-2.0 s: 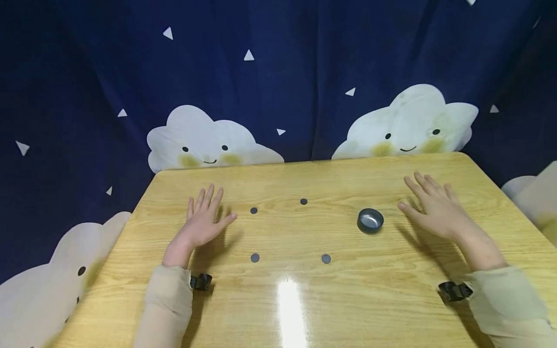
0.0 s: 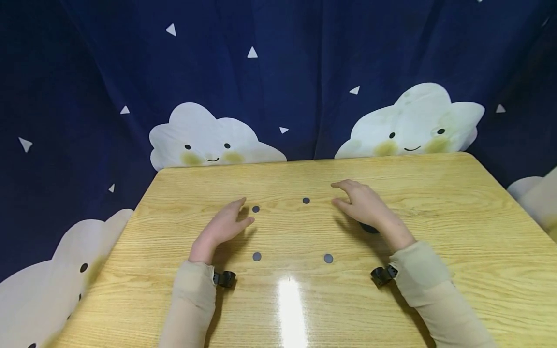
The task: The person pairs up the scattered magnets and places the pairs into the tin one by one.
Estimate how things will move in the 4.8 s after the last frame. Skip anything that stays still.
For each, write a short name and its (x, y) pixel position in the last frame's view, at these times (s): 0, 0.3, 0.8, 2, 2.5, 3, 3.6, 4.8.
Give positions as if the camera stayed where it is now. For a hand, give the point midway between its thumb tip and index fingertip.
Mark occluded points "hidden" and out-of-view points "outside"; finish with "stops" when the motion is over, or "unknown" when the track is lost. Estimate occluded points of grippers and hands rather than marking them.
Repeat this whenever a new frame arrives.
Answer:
small dark round magnet: (256, 209) (256, 209) (256, 209) (257, 209) (261, 210) (266, 211) (274, 212) (287, 213)
small dark round magnet: (306, 200) (306, 200) (306, 200) (306, 201) (306, 204) (302, 208) (297, 211) (292, 212)
left hand: (252, 207) (257, 206) (262, 208) (261, 210) (263, 211) (267, 212) (276, 212) (288, 213)
right hand: (334, 192) (326, 194) (314, 197) (308, 200) (308, 204) (305, 208) (300, 210) (297, 213)

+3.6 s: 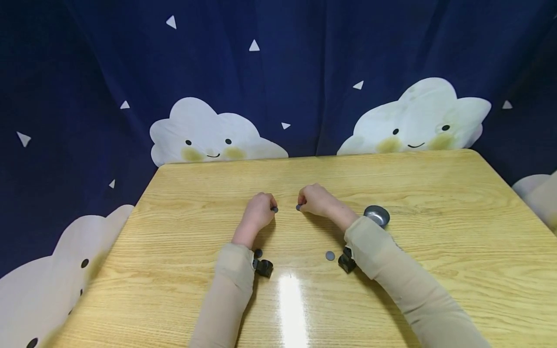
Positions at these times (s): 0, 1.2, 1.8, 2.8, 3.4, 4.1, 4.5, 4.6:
small dark round magnet: (275, 209) (288, 210) (288, 210) (288, 209) (289, 208) stops
left hand: (278, 209) (290, 210) (290, 210) (290, 210) (292, 208) (300, 209) stops
right hand: (302, 207) (298, 211) (298, 211) (298, 208) (308, 209) (319, 207) (334, 205) (336, 205)

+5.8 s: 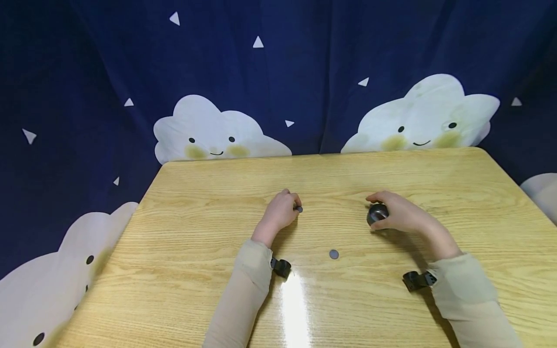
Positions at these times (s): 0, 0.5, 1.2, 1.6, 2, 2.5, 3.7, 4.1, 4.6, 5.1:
small dark round magnet: (296, 208) (296, 208) (297, 208) (298, 207) (299, 209) (299, 209) (299, 210) (302, 210) (316, 210) (338, 207)
small dark round magnet: (299, 209) (300, 210) (300, 209) (301, 209) (301, 210) (300, 210) (300, 211) (303, 211) (317, 211) (339, 208)
left hand: (303, 209) (302, 209) (302, 208) (301, 209) (300, 209) (303, 209) (301, 210) (304, 210) (321, 209) (342, 208)

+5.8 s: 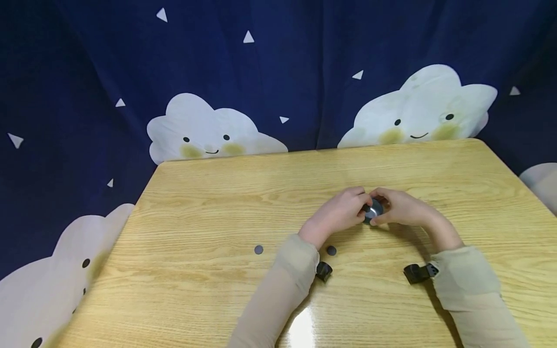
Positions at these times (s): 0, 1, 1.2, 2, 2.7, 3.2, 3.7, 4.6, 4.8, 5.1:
left hand: (369, 210) (378, 211) (376, 213) (360, 212) (324, 210) (309, 212) (288, 218) (273, 240) (270, 244) (265, 247)
right hand: (370, 210) (369, 210) (369, 212) (368, 212) (360, 204) (348, 206) (337, 213) (331, 241) (330, 248) (333, 255)

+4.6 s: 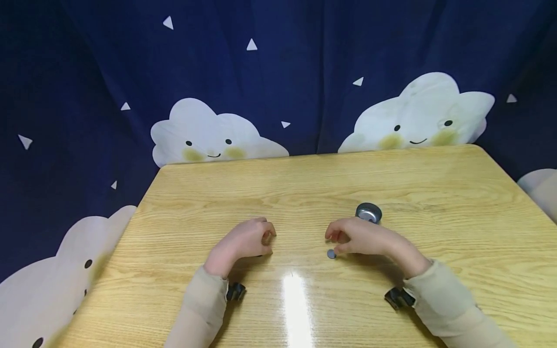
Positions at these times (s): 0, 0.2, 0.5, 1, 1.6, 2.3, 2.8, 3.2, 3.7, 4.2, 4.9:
small dark round magnet: (260, 252) (260, 252) (260, 252) (261, 250) (262, 250) (270, 246) (275, 246) (280, 245) (286, 243) (291, 243) (296, 242)
small dark round magnet: (332, 254) (332, 254) (332, 254) (332, 257) (329, 256) (324, 252) (321, 251) (318, 249) (315, 248) (311, 246) (305, 244)
left hand: (274, 244) (271, 248) (267, 250) (264, 250) (263, 250) (273, 247) (276, 246) (281, 244) (288, 244) (293, 244) (298, 242)
right hand: (332, 245) (331, 251) (333, 258) (338, 256) (332, 254) (327, 251) (324, 251) (321, 249) (318, 247) (315, 246) (309, 244)

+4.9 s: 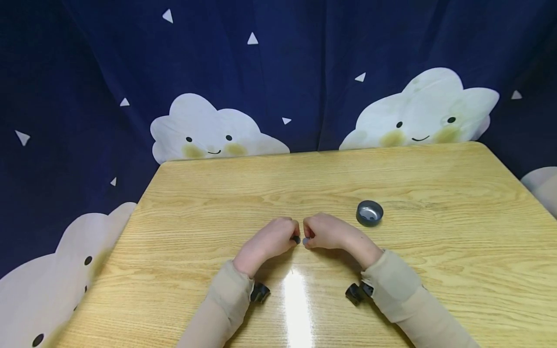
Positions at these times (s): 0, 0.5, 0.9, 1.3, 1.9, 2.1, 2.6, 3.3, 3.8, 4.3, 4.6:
small dark round magnet: (297, 240) (298, 240) (299, 240) (304, 240) (305, 241) (305, 241) (306, 241) (307, 241) stops
left hand: (298, 240) (300, 240) (303, 241) (311, 243) stops
right hand: (310, 242) (310, 241) (317, 238) (326, 222) (348, 211) (355, 209) (363, 207) (369, 212) stops

